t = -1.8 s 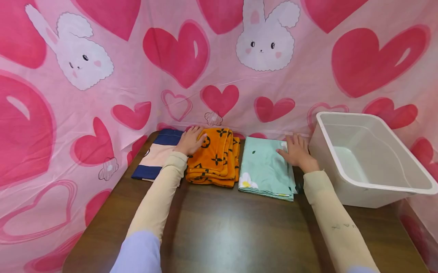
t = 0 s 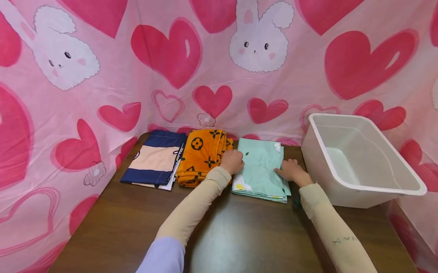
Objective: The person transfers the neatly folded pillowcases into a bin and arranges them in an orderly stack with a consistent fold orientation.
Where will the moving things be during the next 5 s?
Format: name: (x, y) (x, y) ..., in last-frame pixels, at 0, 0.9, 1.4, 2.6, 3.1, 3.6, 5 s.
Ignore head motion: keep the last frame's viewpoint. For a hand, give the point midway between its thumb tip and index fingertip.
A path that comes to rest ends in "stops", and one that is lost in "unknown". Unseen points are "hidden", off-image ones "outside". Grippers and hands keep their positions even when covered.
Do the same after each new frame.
mint green floral pillowcase: (260, 168) (260, 169) (261, 170) (262, 171) (263, 171) (264, 169) (271, 159)
left hand: (240, 162) (238, 165) (239, 165) (243, 164) (243, 164) (243, 161) (248, 150)
right hand: (281, 170) (279, 170) (279, 170) (281, 169) (282, 169) (282, 167) (294, 156)

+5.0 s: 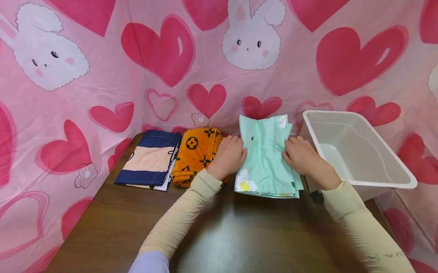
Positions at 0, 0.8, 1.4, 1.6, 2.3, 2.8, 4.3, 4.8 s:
mint green floral pillowcase: (266, 157) (275, 153) (285, 149) (288, 146) (298, 141) (305, 139) (322, 135) (327, 134)
left hand: (243, 149) (250, 146) (259, 142) (262, 139) (271, 135) (278, 134) (293, 130) (299, 130)
right hand: (288, 153) (296, 149) (306, 142) (311, 141) (324, 136) (331, 132) (350, 126) (357, 126)

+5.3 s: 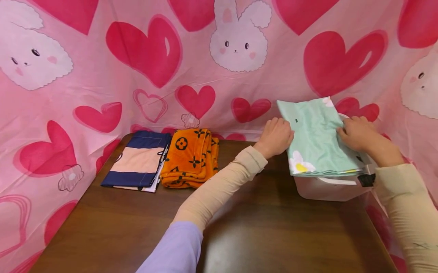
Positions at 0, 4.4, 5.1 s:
mint green floral pillowcase: (318, 136) (320, 160) (320, 160)
left hand: (290, 132) (303, 141) (269, 144)
right hand: (344, 129) (351, 151) (304, 151)

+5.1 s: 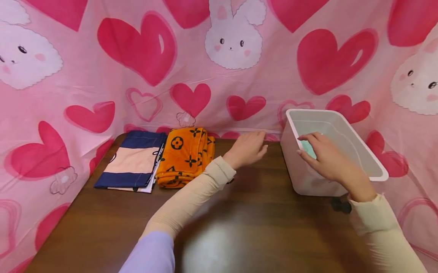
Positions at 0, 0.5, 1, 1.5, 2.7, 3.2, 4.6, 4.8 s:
left hand: (266, 142) (233, 156) (209, 157) (186, 156) (163, 154) (169, 155) (171, 161) (171, 161)
right hand: (300, 148) (262, 164) (240, 172) (222, 171) (207, 163) (203, 157) (204, 163) (203, 163)

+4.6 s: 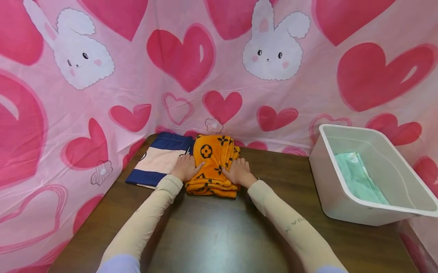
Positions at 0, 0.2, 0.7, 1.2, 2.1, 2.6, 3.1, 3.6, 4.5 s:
orange patterned pillowcase: (214, 165) (213, 165) (214, 165) (219, 168) (227, 170) (229, 169) (234, 168) (237, 167) (245, 166)
left hand: (197, 164) (197, 164) (198, 165) (202, 166) (209, 168) (211, 167) (215, 165) (218, 164) (226, 161)
right hand: (229, 170) (228, 170) (229, 170) (233, 171) (240, 172) (242, 173) (246, 172) (250, 170) (258, 169)

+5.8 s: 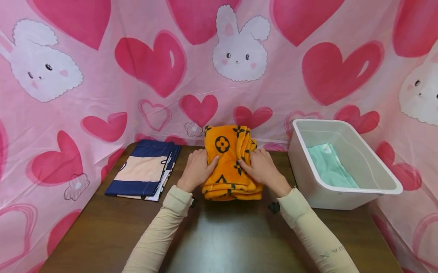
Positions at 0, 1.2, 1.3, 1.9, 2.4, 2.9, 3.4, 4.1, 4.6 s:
orange patterned pillowcase: (231, 162) (241, 157) (242, 157) (249, 157) (254, 156) (259, 154) (266, 153) (272, 151) (277, 148)
left hand: (213, 159) (223, 152) (224, 153) (230, 153) (234, 152) (238, 151) (244, 151) (249, 149) (254, 145)
right hand: (245, 164) (254, 158) (255, 158) (261, 158) (268, 157) (273, 154) (279, 152) (287, 149) (293, 147)

